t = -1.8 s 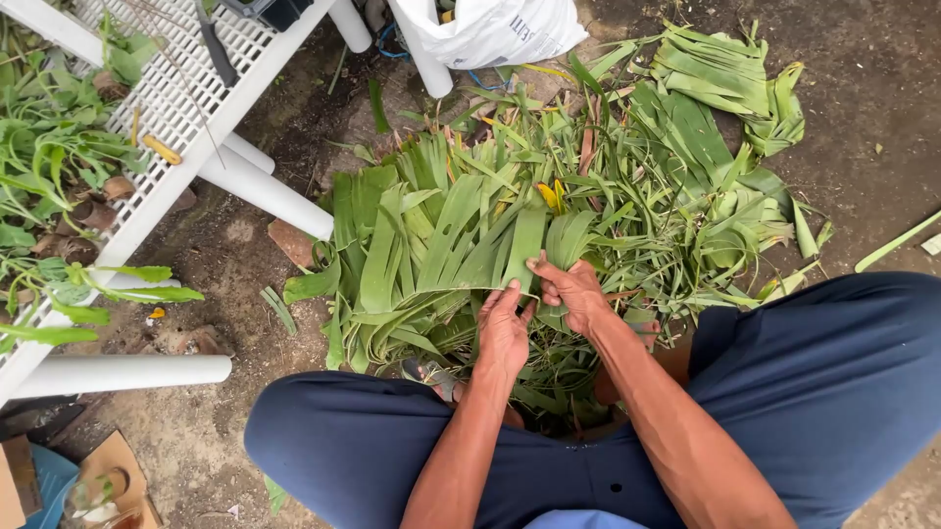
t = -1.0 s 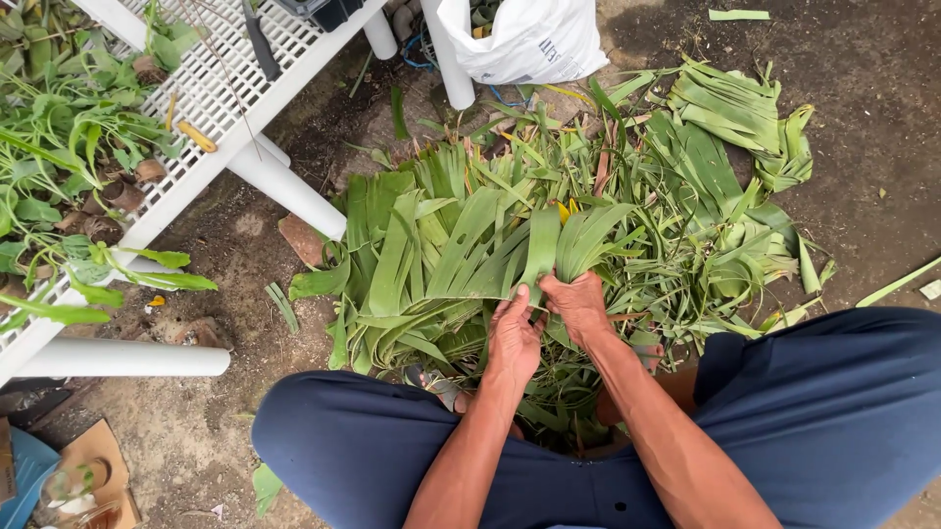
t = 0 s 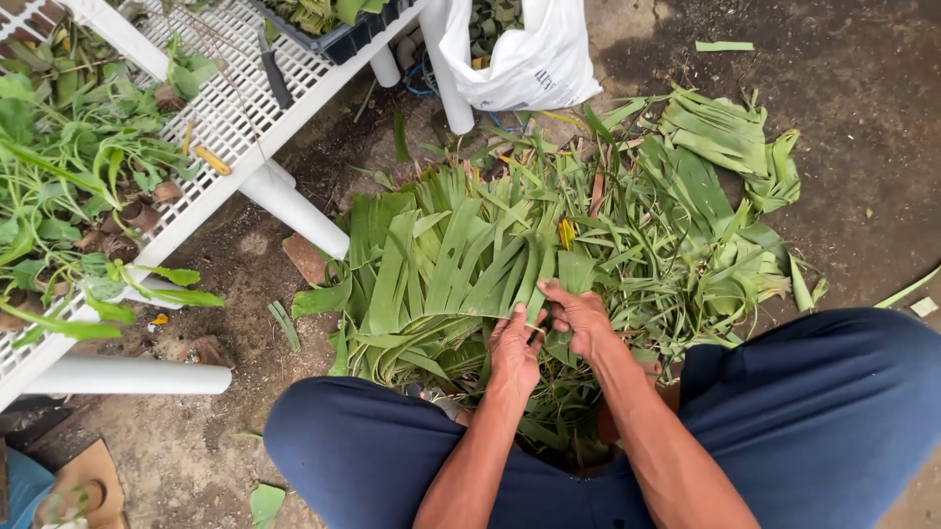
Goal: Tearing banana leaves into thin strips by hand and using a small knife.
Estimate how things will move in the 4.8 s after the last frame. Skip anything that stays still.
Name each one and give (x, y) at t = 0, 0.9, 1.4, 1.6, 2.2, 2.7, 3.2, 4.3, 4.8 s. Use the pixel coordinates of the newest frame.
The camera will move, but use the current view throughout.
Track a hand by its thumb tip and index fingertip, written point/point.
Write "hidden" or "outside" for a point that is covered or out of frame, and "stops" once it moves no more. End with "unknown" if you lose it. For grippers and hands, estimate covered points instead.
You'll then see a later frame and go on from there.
split banana leaf section: (468, 273) (480, 269) (469, 272) (450, 274) (481, 261) (485, 262) (475, 273) (484, 273) (483, 274)
bundle of banana leaf strips: (575, 276) (598, 268) (604, 264) (700, 240) (628, 280) (611, 276) (585, 273) (585, 264) (582, 265)
left hand: (521, 304)/(521, 310) (514, 305)/(515, 304) (497, 293)/(506, 291) (475, 297)/(484, 294) (513, 281)/(522, 284) (516, 296)/(519, 294) (507, 310)/(511, 309) (524, 311)/(516, 308) (528, 314)/(516, 310)
right hand: (539, 287)/(547, 299) (566, 289)/(561, 282) (560, 281)/(567, 281) (660, 232)/(666, 238) (591, 278)/(585, 281) (569, 277)/(562, 292) (542, 291)/(549, 291) (549, 297)/(554, 300) (550, 302)/(557, 299)

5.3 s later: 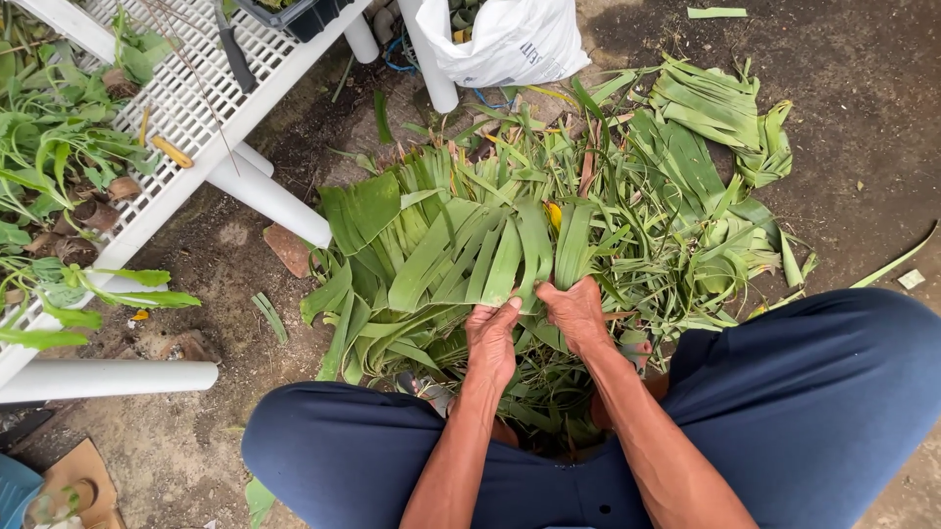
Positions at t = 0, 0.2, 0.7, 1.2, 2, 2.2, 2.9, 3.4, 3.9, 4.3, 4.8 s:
split banana leaf section: (470, 262) (469, 262) (468, 258) (465, 260) (468, 265) (473, 267) (445, 265) (456, 269) stops
bundle of banana leaf strips: (572, 250) (578, 256) (566, 247) (663, 196) (569, 265) (577, 257) (687, 240) (601, 252) (580, 271) (566, 268) (572, 262)
left hand: (524, 300)/(509, 291) (521, 302)/(508, 291) (512, 299)/(503, 290) (518, 300)/(511, 293) (506, 298)/(496, 297) (510, 303)/(501, 301) (488, 302)/(484, 303) (502, 305)/(496, 300) (520, 315)/(504, 310) (521, 319)/(505, 310) (492, 301)/(500, 301)
right hand: (538, 289)/(543, 286) (542, 291)/(548, 281) (536, 296)/(544, 282) (624, 205)/(619, 199) (533, 294)/(545, 309) (537, 289)/(548, 297) (667, 229)/(672, 229) (558, 274)/(568, 286) (532, 276)/(545, 303) (536, 273)/(531, 298) (539, 272)/(538, 292)

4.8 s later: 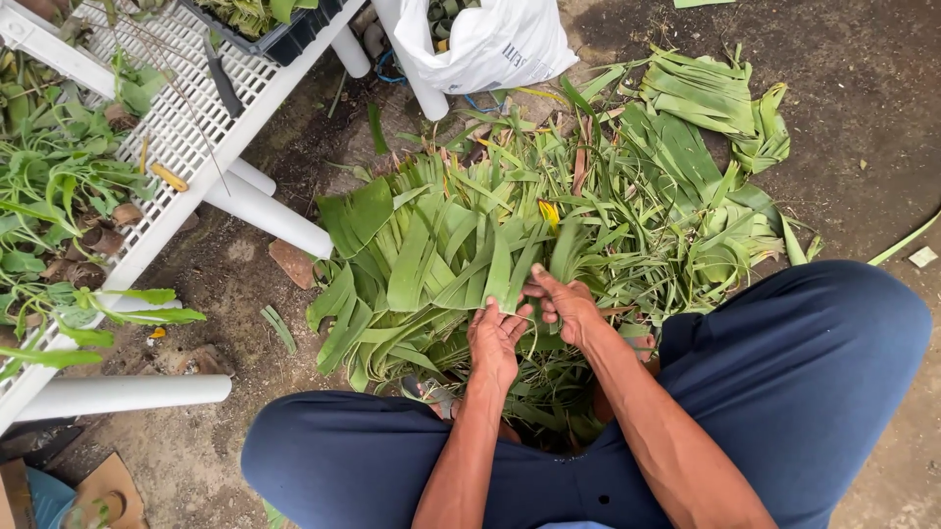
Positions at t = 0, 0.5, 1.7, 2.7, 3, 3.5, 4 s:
bundle of banana leaf strips: (565, 256) (576, 254) (560, 253) (580, 240) stops
left hand: (489, 298)/(498, 298) (478, 290)/(484, 293) (489, 305)/(490, 308) (498, 312)/(501, 314) stops
right hand: (532, 267)/(533, 287) (531, 269)/(543, 274) (552, 248)/(529, 263) (531, 265)/(540, 261) (536, 258)/(541, 256) (539, 266)/(545, 258) (529, 274)/(538, 263)

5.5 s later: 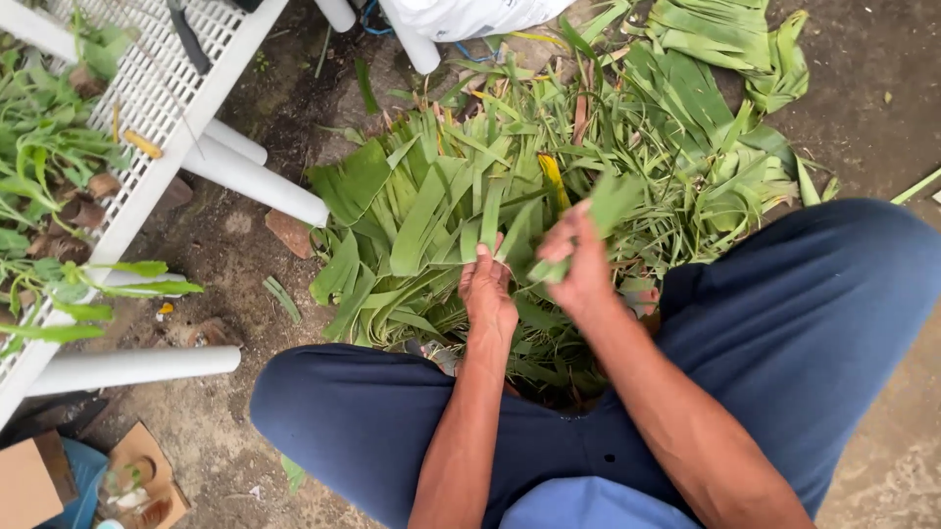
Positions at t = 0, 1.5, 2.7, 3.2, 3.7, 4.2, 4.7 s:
split banana leaf section: (453, 228) (440, 234) (433, 228) (461, 234) (465, 229) (467, 236) (459, 238)
bundle of banana leaf strips: (606, 209) (549, 251) (692, 158) (567, 212) (565, 205) (622, 184) (587, 246)
left hand: (482, 240)/(488, 250) (468, 259)/(476, 265) (468, 259)/(463, 252) (504, 279)/(494, 265) (475, 258)/(483, 253) (499, 287)/(487, 278) (490, 272)/(479, 272)
right hand: (574, 205)/(568, 220) (530, 244)/(515, 277) (625, 169)/(620, 172) (529, 236)/(527, 250) (523, 249)/(532, 249) (588, 190)/(591, 168) (597, 211)/(581, 225)

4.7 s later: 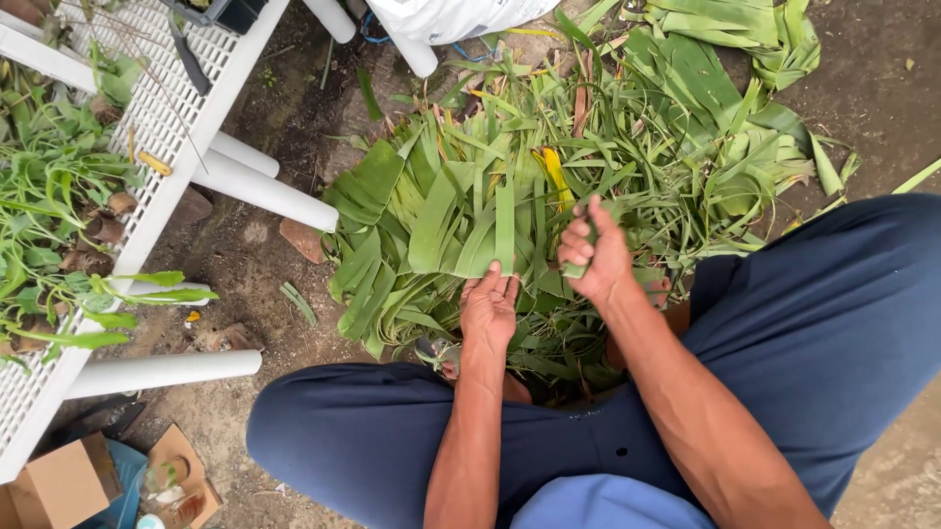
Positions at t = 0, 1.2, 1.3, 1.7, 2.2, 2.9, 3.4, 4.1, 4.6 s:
split banana leaf section: (465, 232) (468, 229) (463, 229) (470, 225) (471, 229) (484, 227) (467, 244) (476, 245) (482, 241)
bundle of banana leaf strips: (588, 232) (595, 206) (599, 206) (616, 161) (558, 214) (571, 208) (581, 219) (579, 219) (554, 227)
left hand: (496, 264)/(486, 265) (476, 258)/(484, 253) (473, 257)/(482, 252) (476, 265)/(483, 257) (473, 266)/(486, 260) (493, 264)/(494, 261) (478, 275)/(481, 275) (482, 283)/(487, 284) (489, 270)/(492, 267)
right hand: (596, 197)/(581, 212) (537, 226)/(546, 240) (544, 221)/(556, 232) (579, 186)/(574, 194) (535, 228)/(528, 243) (542, 226)/(551, 231) (552, 224)/(545, 230) (550, 231)/(542, 245) (522, 260)/(534, 274)

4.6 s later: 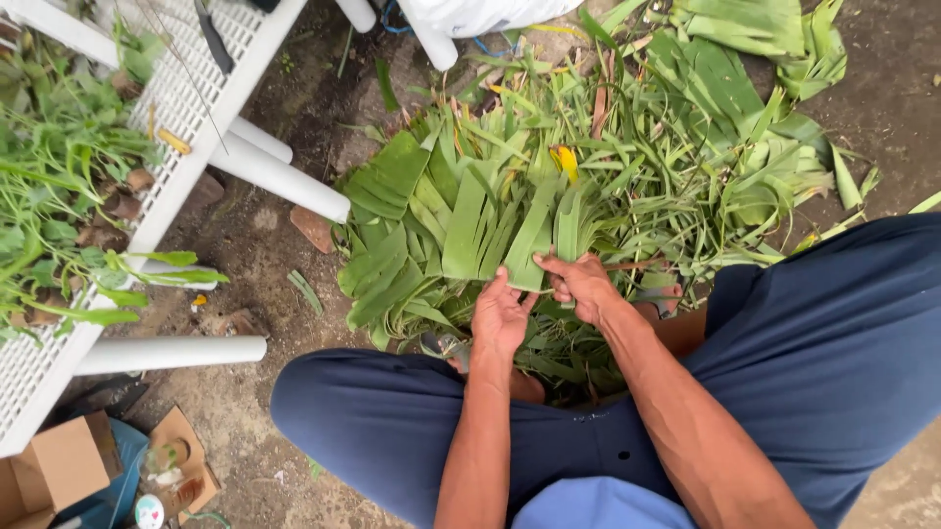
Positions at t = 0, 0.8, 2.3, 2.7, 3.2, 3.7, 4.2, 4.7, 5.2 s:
bundle of banana leaf strips: (572, 228) (585, 227) (617, 217) (606, 216) (568, 221) (575, 215) (584, 188) (622, 150) (788, 69)
left hand: (503, 268)/(505, 265) (488, 294)/(484, 289) (520, 286)/(504, 283) (516, 281)/(502, 277) (521, 281)/(511, 275) (501, 268)/(508, 264) (506, 280)/(509, 281) stops
right hand: (537, 260)/(548, 274) (546, 241)/(542, 254) (583, 228)/(574, 235) (578, 226)/(568, 238) (538, 250)/(541, 260) (536, 248)/(544, 258) (532, 216)/(541, 221) (582, 174)/(582, 179) (691, 121)/(690, 124)

